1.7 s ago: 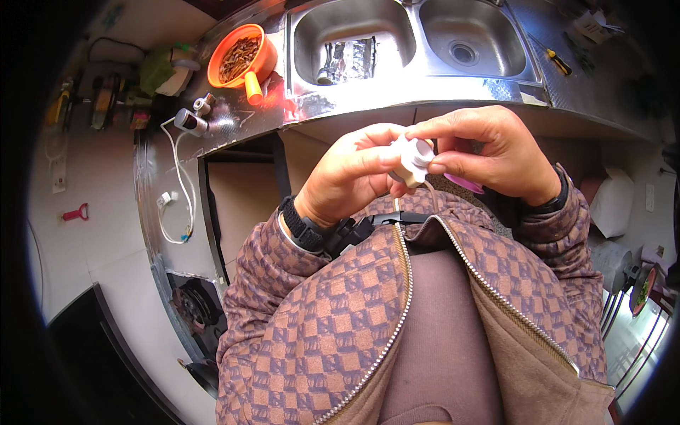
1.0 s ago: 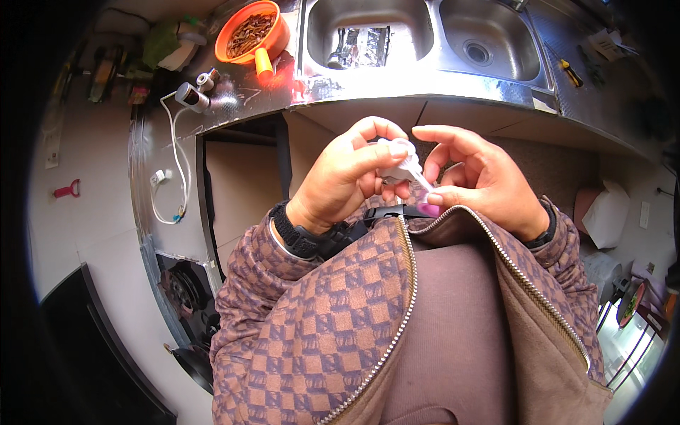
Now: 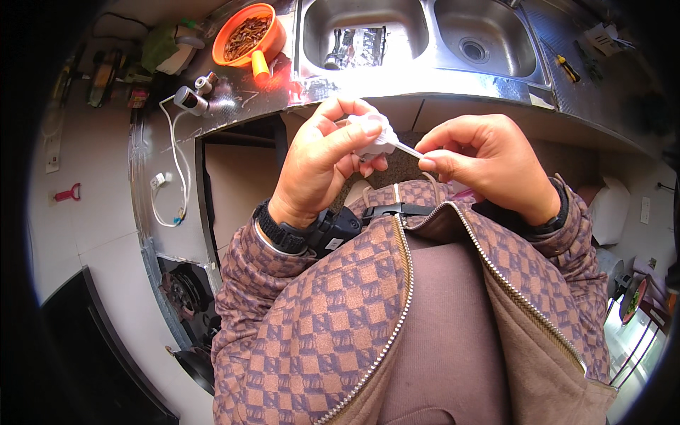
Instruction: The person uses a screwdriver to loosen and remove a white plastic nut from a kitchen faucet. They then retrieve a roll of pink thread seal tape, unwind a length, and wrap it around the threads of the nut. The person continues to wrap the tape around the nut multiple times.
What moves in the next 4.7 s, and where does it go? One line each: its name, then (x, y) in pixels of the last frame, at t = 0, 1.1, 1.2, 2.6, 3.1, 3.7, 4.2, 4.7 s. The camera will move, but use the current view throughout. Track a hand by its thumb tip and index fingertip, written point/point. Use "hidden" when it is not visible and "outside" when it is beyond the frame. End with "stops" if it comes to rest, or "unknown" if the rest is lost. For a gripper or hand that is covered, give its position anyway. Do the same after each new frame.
white plastic nut: (373, 137) (371, 124) (366, 121) (379, 124) (397, 147) (387, 158) (384, 165) (391, 167)
pink thread seal tape roll: (460, 193) (470, 156) (471, 150) (483, 129) (490, 125) (475, 127) hidden hidden
left hand: (364, 123)/(373, 114) (360, 110)/(366, 103) (355, 110)/(361, 100) (359, 112)/(387, 97) (374, 122)/(417, 125) (356, 110)/(428, 108) (341, 102)/(443, 133) (363, 96)/(420, 183)
right hand: (421, 163)/(421, 156) (464, 111)/(444, 110) (468, 110)/(448, 105) (455, 126)/(454, 121) (457, 120)/(458, 114) (439, 127)/(440, 115) (423, 134)/(426, 120) (425, 138)/(420, 123)

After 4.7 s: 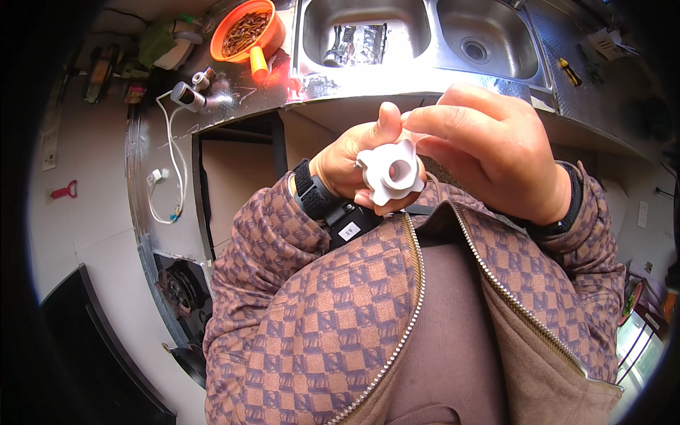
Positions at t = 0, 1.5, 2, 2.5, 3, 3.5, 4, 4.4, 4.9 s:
white plastic nut: (392, 172) (416, 134) (413, 127) (413, 150) (422, 127) (415, 140) (410, 159) (407, 151) (408, 151)
pink thread seal tape roll: hidden (461, 154) hidden hidden hidden hidden hidden (461, 174) (457, 182)
left hand: (365, 97)/(422, 189) (394, 107)/(429, 129) (372, 93)/(432, 134) (390, 98)/(442, 176) (423, 135)/(420, 109) (406, 137)/(417, 119) (396, 155)/(411, 127) (394, 132)/(410, 126) (406, 151)/(408, 131)
right hand: (429, 143)/(424, 128) (432, 133)/(433, 133) (444, 128)/(447, 120) (442, 150)/(424, 123) (435, 132)/(431, 120) (435, 149)/(429, 118) (435, 156)/(423, 128) (425, 148)/(421, 135) (429, 163)/(425, 145)

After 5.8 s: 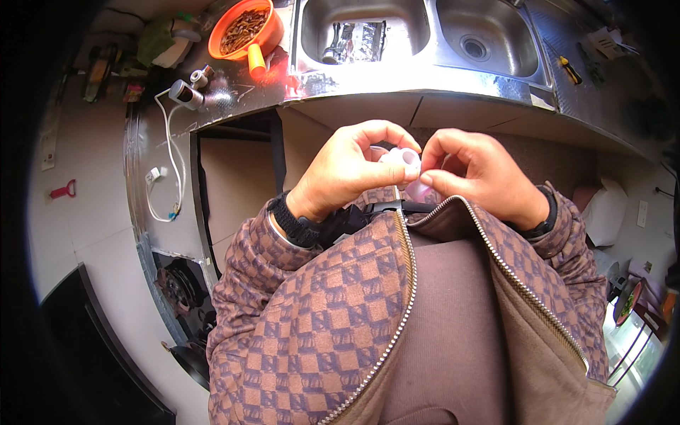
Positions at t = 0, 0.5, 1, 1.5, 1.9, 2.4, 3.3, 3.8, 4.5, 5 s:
white plastic nut: (402, 164) (382, 170) (366, 141) (355, 130) (348, 152) (291, 194) (241, 256) (276, 263) (269, 256) (221, 256)
pink thread seal tape roll: (421, 191) (383, 200) (382, 155) (398, 129) (398, 135) (308, 153) (255, 167) hidden hidden hidden
left hand: (413, 174)/(416, 149) (378, 164)/(389, 160) (354, 131)/(362, 123) (358, 130)/(362, 117) (352, 155)/(349, 139) (299, 204)/(288, 173) (239, 258)/(242, 250) (274, 266)/(273, 261) (266, 260)/(266, 254) (215, 260)/(218, 252)
right hand: (425, 182)/(428, 172) (397, 188)/(394, 185) (384, 158)/(381, 144) (376, 145)/(378, 131) (373, 155)/(376, 142) (313, 180)/(314, 173) (254, 167)/(254, 166) (271, 112)/(275, 107) (238, 139)/(248, 135) (302, 165)/(306, 165)

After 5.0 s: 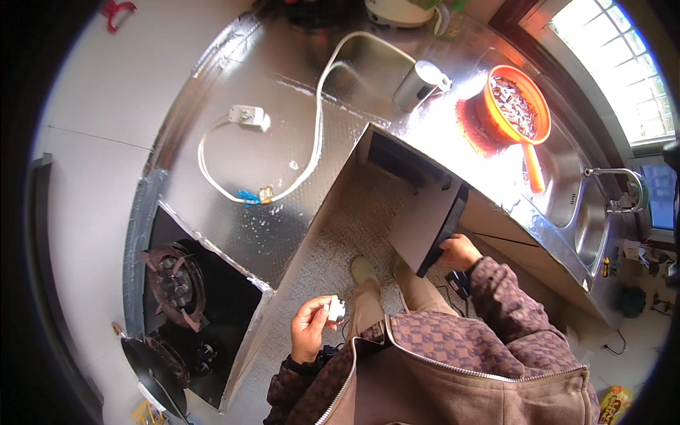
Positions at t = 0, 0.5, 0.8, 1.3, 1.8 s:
white plastic nut: (336, 309) (344, 295) (367, 258) (472, 150) (505, 169)
dark-edged cabinet door: (427, 223) (420, 181) (423, 182) hidden hidden
left hand: (322, 309)/(329, 300) (332, 296)/(334, 286) (357, 266)/(354, 248) (465, 163)/(470, 144) (421, 115)/(399, 80)
right hand: (443, 247)/(439, 246) (399, 171)/(392, 164) (398, 165)/(392, 159) (483, 136)/(459, 142) (518, 169)/(501, 158)

